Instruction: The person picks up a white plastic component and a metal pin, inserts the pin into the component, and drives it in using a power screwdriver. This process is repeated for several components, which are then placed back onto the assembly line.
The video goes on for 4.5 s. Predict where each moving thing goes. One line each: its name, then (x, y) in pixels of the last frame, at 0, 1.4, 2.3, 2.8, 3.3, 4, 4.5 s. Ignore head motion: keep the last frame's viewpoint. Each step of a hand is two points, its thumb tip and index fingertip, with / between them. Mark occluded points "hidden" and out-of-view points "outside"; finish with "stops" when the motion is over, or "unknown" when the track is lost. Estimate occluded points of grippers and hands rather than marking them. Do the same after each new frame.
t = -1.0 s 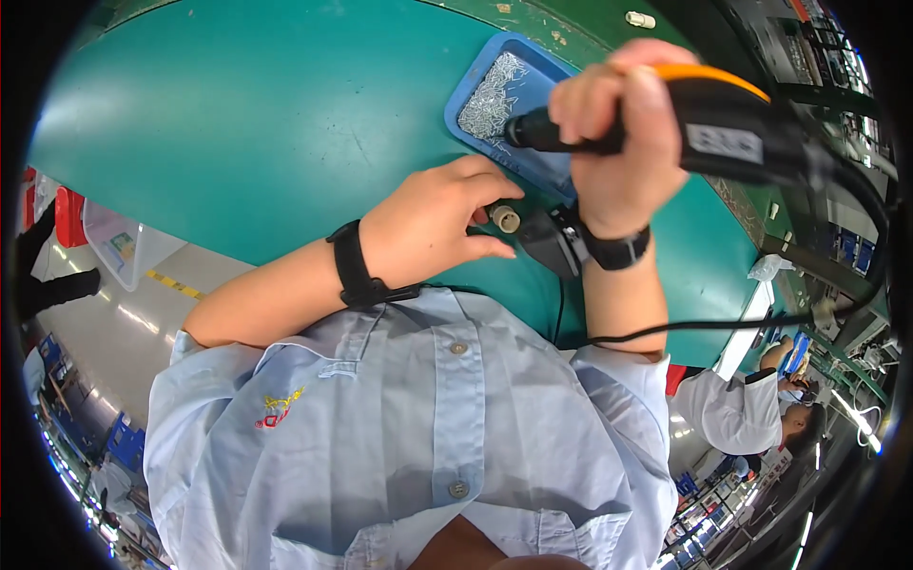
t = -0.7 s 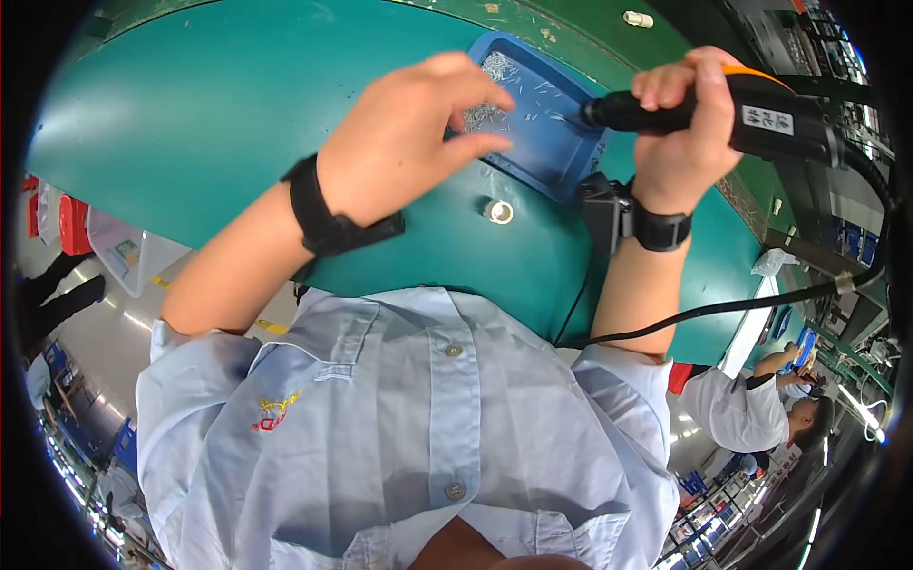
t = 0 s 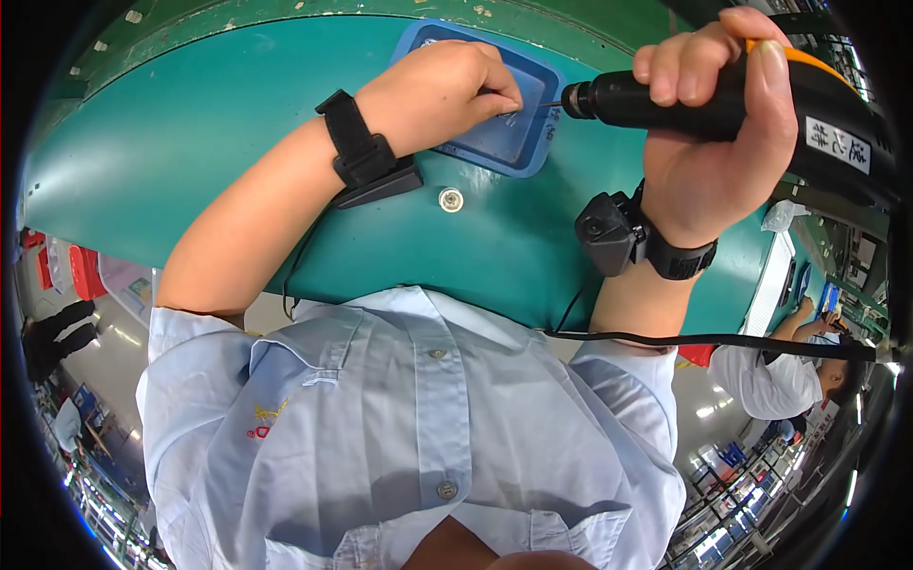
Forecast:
black and orange power screwdriver: (742, 108) (676, 63) (696, 227) (641, 238) (609, 247) (607, 248) (791, 231)
white cylindrical plastic component: (451, 199) (451, 199) (451, 199) (472, 201) (487, 203) (488, 206) outside
small metal pin: hidden (505, 116) (468, 201) (429, 213) hidden hidden hidden
left hand: (508, 115)/(503, 107) (484, 119)/(484, 105) (488, 208)/(502, 170) (483, 220)/(475, 196) (497, 222)/(493, 198) (496, 222)/(493, 204) outside
right hand: (784, 67)/(727, 8) (634, 0)/outside (852, 367)/(801, 202) (702, 247)/(608, 125) (616, 307)/(577, 158) (556, 262)/(562, 181) (841, 349)/(812, 156)

